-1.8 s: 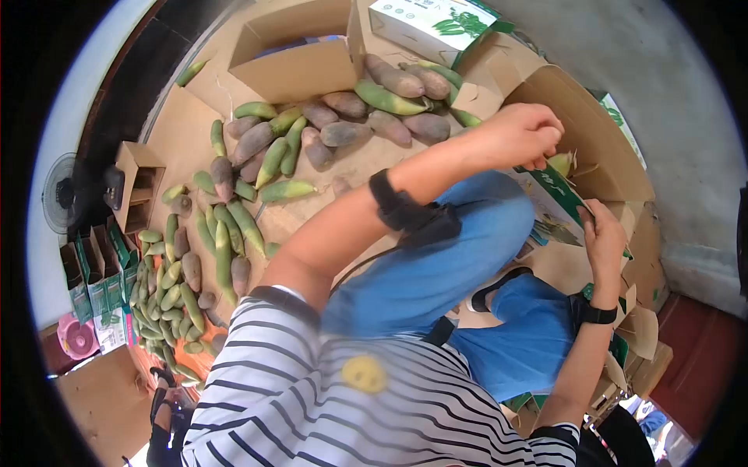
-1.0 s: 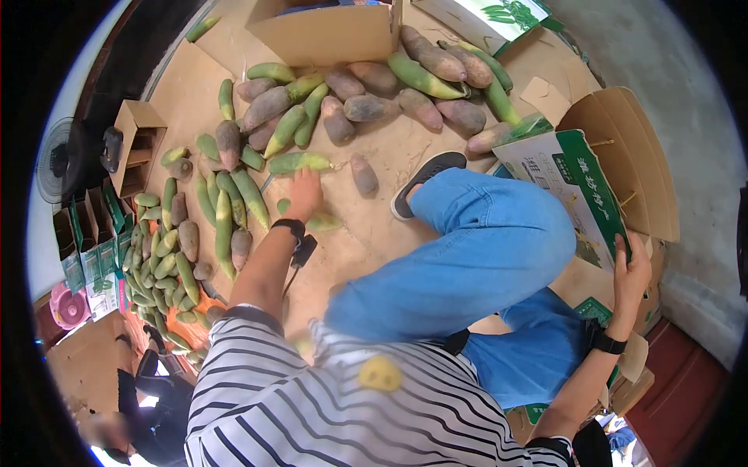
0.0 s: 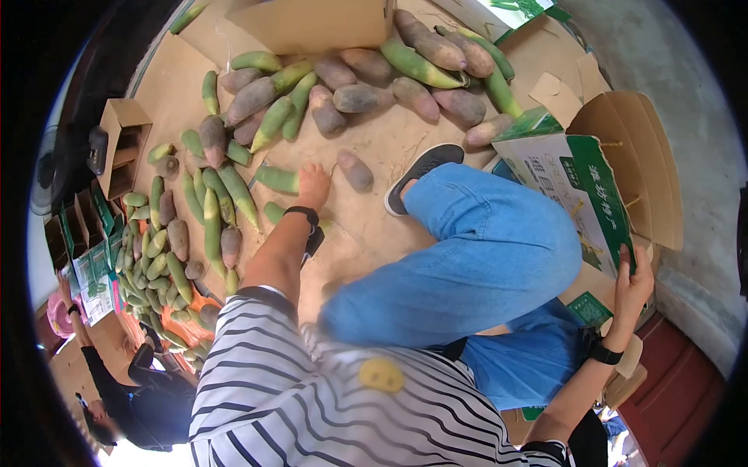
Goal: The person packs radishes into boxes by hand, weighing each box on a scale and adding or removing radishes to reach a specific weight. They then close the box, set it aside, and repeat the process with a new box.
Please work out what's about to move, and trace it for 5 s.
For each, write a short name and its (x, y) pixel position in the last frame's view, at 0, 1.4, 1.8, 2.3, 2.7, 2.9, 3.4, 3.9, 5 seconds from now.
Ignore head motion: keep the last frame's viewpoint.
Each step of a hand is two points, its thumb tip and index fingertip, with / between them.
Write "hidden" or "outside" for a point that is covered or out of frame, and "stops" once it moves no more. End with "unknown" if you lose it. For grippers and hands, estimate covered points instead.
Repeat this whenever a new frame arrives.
green and white cardboard box with rope handles: (594, 187) (623, 196) (630, 220) (636, 232) (622, 212) (623, 206) (606, 197) (612, 194) (633, 206)
green radish: (284, 181) (292, 192) (338, 175) (704, 161) hidden hidden hidden hidden hidden
green radish: (278, 215) (278, 215) (278, 215) (278, 215) (278, 215) (278, 215) (290, 218) (289, 222) (362, 143)
left hand: (323, 182)/(323, 181) (322, 179)/(322, 174) (306, 148)/(306, 142) unknown

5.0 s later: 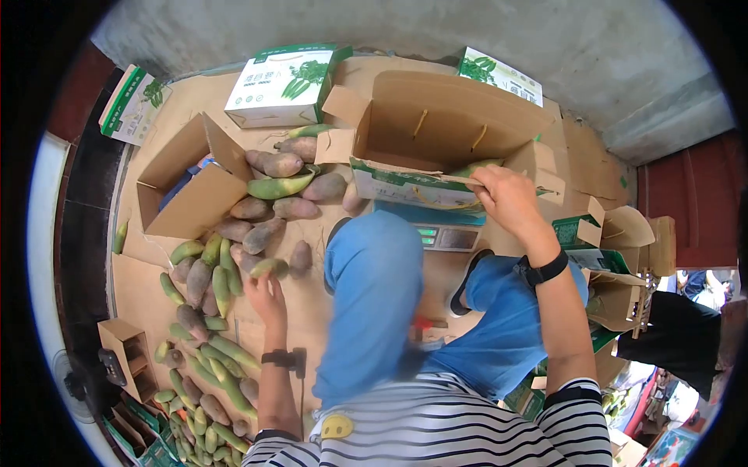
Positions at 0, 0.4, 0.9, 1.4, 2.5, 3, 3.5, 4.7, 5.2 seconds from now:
green and white cardboard box with rope handles: (438, 146) (439, 152) (464, 139) (472, 141) (413, 160) (412, 156) (435, 149) (424, 152) (419, 151)
green radish: (269, 269) (234, 143) (422, 155) (422, 155) hidden hidden hidden hidden hidden
purple radish: (300, 258) (300, 258) hidden hidden (301, 262) (310, 262) (253, 216) (388, 149) (388, 149)
left hand: (272, 278)/(266, 270) (216, 192)/(186, 180) (316, 235)/(311, 212) (311, 269)/(311, 258) (298, 277)/(282, 267) (315, 268)/(307, 274) (278, 230)/(255, 218) (330, 271)/(329, 269) (333, 268)/(333, 264)
right hand: (476, 187)/(480, 184) (477, 186)/(478, 183) (478, 188)/(481, 187) (476, 186)/(479, 185) (472, 177)/(472, 169) (474, 178)/(474, 171) (476, 184)/(479, 179) (474, 189)/(478, 184) (473, 189)/(474, 183)

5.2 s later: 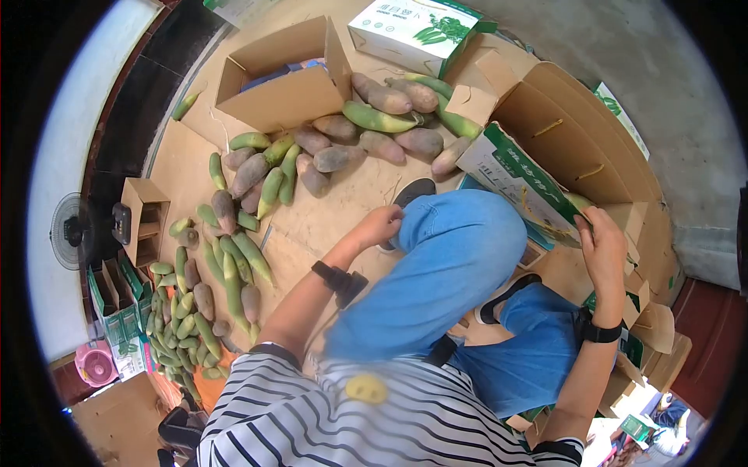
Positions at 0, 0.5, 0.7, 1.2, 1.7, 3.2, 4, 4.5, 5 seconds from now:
green and white cardboard box with rope handles: (549, 158) (543, 158) (543, 156) (539, 155) (547, 153) (558, 167) (548, 165) (534, 177) (531, 173)
grey-purple radish: (338, 158) (338, 158) (338, 158) (352, 169) (364, 176) hidden hidden hidden hidden
left hand: (401, 223)/(401, 218) (336, 180)/(322, 169) (326, 174)/(307, 161) (348, 179)/(332, 182) (373, 177)/(368, 190) (517, 279)/(540, 244) (454, 222)/(458, 186) (309, 247)/(298, 243) (272, 280)/(265, 284)

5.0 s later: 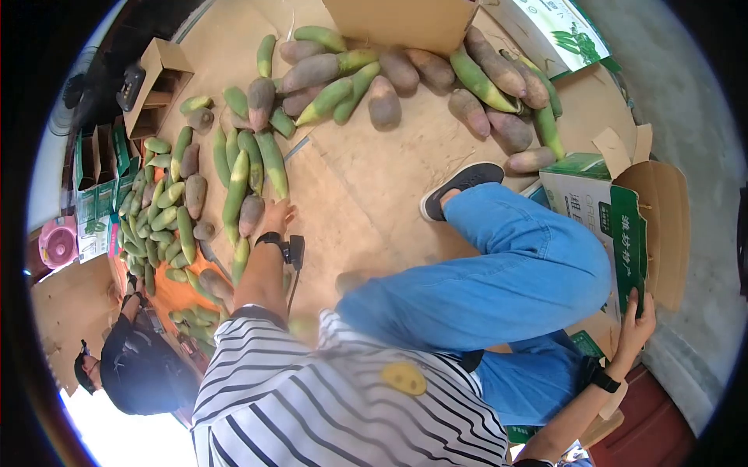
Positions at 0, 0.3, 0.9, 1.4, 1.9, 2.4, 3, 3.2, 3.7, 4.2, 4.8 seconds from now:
green and white cardboard box with rope handles: (614, 233) (614, 230) (618, 240) (646, 257) (650, 263) (642, 250) (611, 240) (610, 241) (613, 230) stops
tapered green radish: (272, 162) (276, 160) (385, 140) (650, 156) (653, 258) stops
long curved green radish: (236, 193) (236, 193) (236, 193) (236, 193) (236, 193) (236, 193) (236, 193) (236, 193) (238, 179) (256, 182) (363, 198)
left hand: (287, 200)/(275, 200) (296, 187)/(299, 190) (397, 147)/(408, 156) (601, 242)/(593, 240) (558, 237)/(571, 211) (514, 239)/(515, 221) (346, 166)/(337, 151) (265, 185)/(256, 179) (239, 193)/(230, 180) (255, 190)/(244, 177) (368, 210)/(354, 193)

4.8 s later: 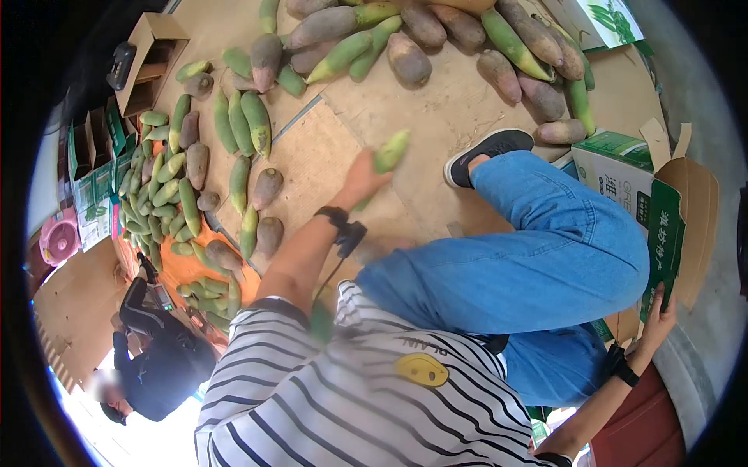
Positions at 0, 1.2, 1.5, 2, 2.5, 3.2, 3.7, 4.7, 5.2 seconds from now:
green and white cardboard box with rope handles: (645, 216) (677, 269) (676, 276) (682, 302) (671, 292) (670, 280) (672, 260) (665, 237) (656, 232)
long curved green radish: (383, 161) (663, 237) (645, 244) stops
left hand: (389, 175)/(374, 155) (691, 289)/(699, 258) (608, 333)/(633, 324) (604, 335)/(634, 333) unknown
right hand: (661, 287)/(662, 282) (655, 300)/(656, 299) (654, 300)/(655, 301) (676, 317)/(681, 309) (669, 314)/(661, 309) (654, 317)/(656, 314) (656, 317)/(660, 312) (654, 304)/(657, 300) (653, 302)/(657, 297)

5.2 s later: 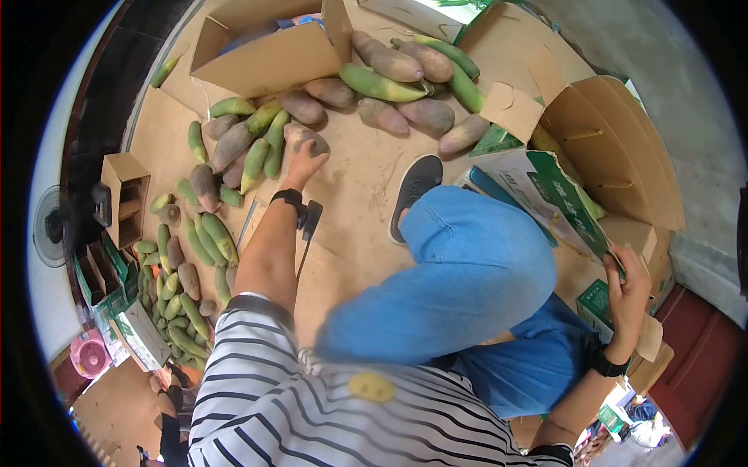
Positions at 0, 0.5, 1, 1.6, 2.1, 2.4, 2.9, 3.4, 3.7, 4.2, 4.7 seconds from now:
green and white cardboard box with rope handles: (575, 181) (573, 179) (572, 180) (573, 179) (602, 183) (613, 195) (625, 219) (628, 240) (635, 249) (626, 239) (625, 241)
purple radish with pale tip: (306, 140) (308, 139) (316, 159) (336, 167) (362, 186) (378, 152) (640, 224) (673, 386) hidden hidden hidden
left hand: (327, 156)/(312, 139) (336, 161)/(325, 144) (361, 164)/(347, 153) (343, 184)/(319, 171) (364, 188)/(361, 198) (371, 167)/(370, 158) (619, 185)/(637, 121) unknown
right hand: (610, 260)/(613, 251) (611, 259)/(615, 250) (613, 256)/(618, 248) (613, 258)/(615, 248) (609, 262)/(613, 254) (610, 265)/(614, 259) (609, 267)/(613, 266) (606, 280)/(615, 277) (629, 282)/(625, 276) (626, 279)/(622, 279) (620, 289)/(626, 278)

